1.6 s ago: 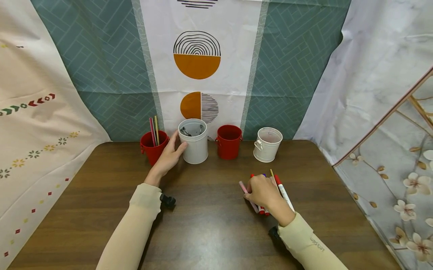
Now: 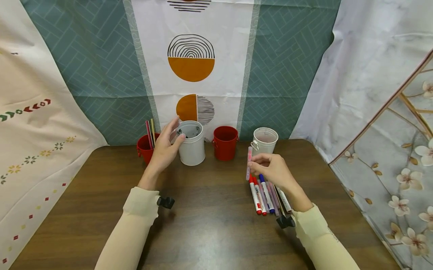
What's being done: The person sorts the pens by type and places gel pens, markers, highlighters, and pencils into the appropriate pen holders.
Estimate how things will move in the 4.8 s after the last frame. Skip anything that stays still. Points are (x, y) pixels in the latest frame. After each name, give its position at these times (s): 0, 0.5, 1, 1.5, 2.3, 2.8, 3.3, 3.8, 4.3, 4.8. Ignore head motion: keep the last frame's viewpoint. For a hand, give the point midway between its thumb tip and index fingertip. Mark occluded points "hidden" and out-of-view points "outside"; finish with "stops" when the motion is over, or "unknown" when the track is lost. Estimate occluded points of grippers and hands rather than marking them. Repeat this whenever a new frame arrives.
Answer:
pink highlighter pen: (249, 164) (251, 162) (250, 163) (250, 163) (251, 162) (253, 147) (238, 124) (226, 130) (232, 136) (233, 139)
left hand: (181, 126) (213, 136) (217, 138) stops
right hand: (247, 165) (249, 163) (248, 164) (249, 164) (250, 163) (253, 146) (237, 121) (225, 127) (230, 128) (243, 147)

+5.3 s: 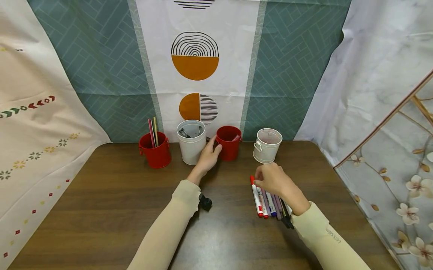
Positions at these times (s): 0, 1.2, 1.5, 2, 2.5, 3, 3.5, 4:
red-capped white marker: (256, 197) (249, 198) (247, 194) (251, 177) (262, 160) (271, 151) (276, 148) (281, 145)
right hand: (254, 182) (246, 196) (245, 192) (248, 177) (260, 162) (270, 152) (275, 148) (279, 147)

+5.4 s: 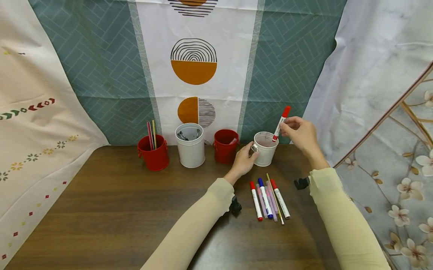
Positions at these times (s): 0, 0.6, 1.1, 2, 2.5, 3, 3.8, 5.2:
red-capped white marker: (281, 124) (276, 128) (274, 132) (262, 140) stops
red-capped white marker: (256, 200) (256, 200) (256, 200) (256, 200) (256, 200) (256, 200) (254, 204) (280, 153)
right hand: (280, 124) (275, 128) (274, 133) (275, 144) (268, 177) (256, 196) (251, 205) (280, 156)

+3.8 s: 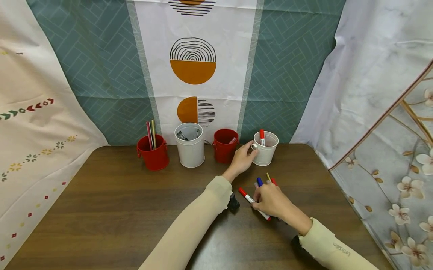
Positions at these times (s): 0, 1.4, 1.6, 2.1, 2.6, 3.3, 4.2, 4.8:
red-capped white marker: (254, 204) (280, 152) (283, 143) (280, 126) (274, 126) (264, 138) stops
right hand: (251, 205) (280, 155) (282, 147) (279, 129) (273, 129) (272, 134) (270, 180) (260, 197)

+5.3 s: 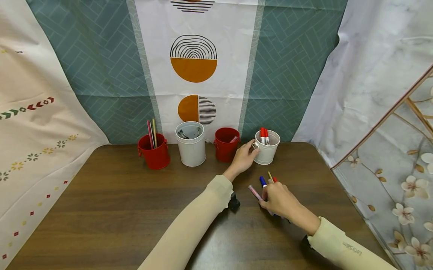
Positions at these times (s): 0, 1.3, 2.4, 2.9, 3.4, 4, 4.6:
pink highlighter pen: (260, 199) (266, 167) (267, 156) (265, 152) (257, 137) (242, 121) (233, 125)
left hand: (255, 144) (248, 147) (218, 140) stops
right hand: (261, 202) (264, 171) (265, 161) (263, 156) (254, 142) (240, 123) (230, 125)

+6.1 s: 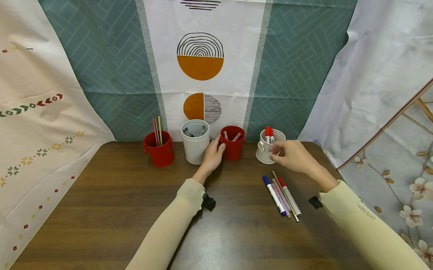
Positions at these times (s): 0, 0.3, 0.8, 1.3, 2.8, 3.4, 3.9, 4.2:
blue-capped white marker: (274, 195) (274, 195) (274, 195) (269, 196) (283, 150) (291, 143) (296, 141) (298, 142)
right hand: (269, 154) (272, 169) (270, 191) (264, 195) (281, 151) (290, 145) (294, 143) (295, 143)

